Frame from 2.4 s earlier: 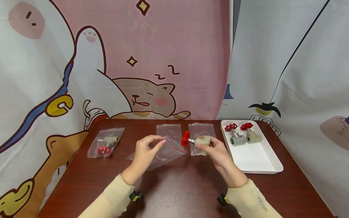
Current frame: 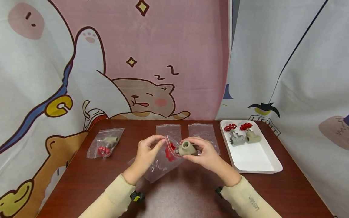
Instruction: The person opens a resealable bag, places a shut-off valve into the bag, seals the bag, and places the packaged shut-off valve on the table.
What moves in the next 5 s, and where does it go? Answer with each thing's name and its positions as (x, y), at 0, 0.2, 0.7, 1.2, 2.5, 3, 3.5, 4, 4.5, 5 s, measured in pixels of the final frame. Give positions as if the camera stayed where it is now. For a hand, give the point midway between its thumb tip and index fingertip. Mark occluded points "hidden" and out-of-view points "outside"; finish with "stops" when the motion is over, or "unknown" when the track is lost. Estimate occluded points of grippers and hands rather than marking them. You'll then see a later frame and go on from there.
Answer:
beige shut-off valve with red handwheel: (181, 150) (180, 151) (177, 152) (172, 155) (174, 158) (170, 159) (165, 165) (167, 166) stops
clear resealable plastic bag: (159, 161) (159, 161) (158, 161) (158, 158) (163, 159) (165, 158) (166, 159) (167, 160) stops
right hand: (186, 149) (185, 150) (183, 150) (177, 152) (178, 159) (184, 158) (187, 157) (189, 158) (188, 156) (177, 148)

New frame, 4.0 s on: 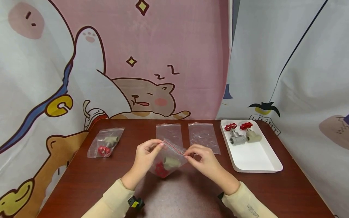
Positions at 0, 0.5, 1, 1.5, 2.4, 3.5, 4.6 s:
right hand: (189, 157) (189, 156) (177, 148) (177, 149) (178, 150) (183, 153) (188, 155)

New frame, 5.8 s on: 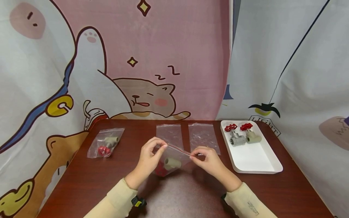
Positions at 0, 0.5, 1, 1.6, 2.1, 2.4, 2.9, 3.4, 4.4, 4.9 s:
beige shut-off valve with red handwheel: (167, 165) (167, 165) (168, 165) (167, 165) (167, 165) (167, 165) (169, 166) (169, 166) (162, 165) (153, 161)
clear resealable plastic bag: (170, 160) (170, 160) (170, 160) (171, 160) (170, 160) (170, 160) (171, 160) (172, 160) (164, 158) (155, 152)
left hand: (171, 147) (170, 146) (170, 146) (170, 145) (170, 145) (170, 145) (171, 147) (171, 153) (164, 148) (153, 143)
right hand: (194, 158) (196, 158) (196, 158) (197, 160) (196, 159) (197, 160) (197, 159) (198, 159) (262, 146) (280, 154)

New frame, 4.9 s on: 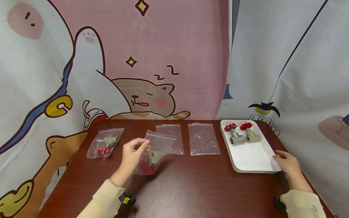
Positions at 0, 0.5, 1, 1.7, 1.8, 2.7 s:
beige shut-off valve with red handwheel: (153, 161) (142, 154) (142, 147) (144, 145) stops
clear resealable plastic bag: (154, 153) (141, 146) (141, 141) (143, 140) stops
left hand: (152, 143) (139, 134) (142, 127) (146, 126) (147, 126) (142, 140)

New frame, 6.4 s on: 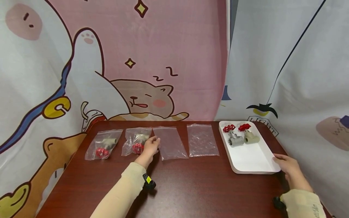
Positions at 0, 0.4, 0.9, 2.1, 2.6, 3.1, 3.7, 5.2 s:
clear resealable plastic bag: (171, 143) (169, 144) (162, 142) (161, 148) (163, 154) (163, 156) (163, 156) (162, 162)
left hand: (162, 138) (161, 137) (158, 132) (159, 139) (163, 146) (164, 147) (163, 140) (172, 152)
right hand: (279, 156) (280, 156) (280, 156) (246, 140) (196, 149) (187, 151) (187, 154) (180, 156)

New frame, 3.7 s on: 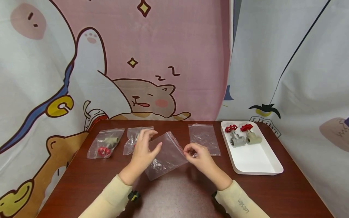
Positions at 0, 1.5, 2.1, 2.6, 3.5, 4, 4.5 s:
clear resealable plastic bag: (165, 155) (163, 161) (164, 162) (166, 163) (163, 166) (163, 165) (159, 164)
left hand: (165, 140) (173, 151) (174, 153) (173, 156) (173, 144) (175, 144) (176, 147)
right hand: (188, 154) (182, 156) (182, 156) (189, 151) (186, 153) (185, 153) (177, 158)

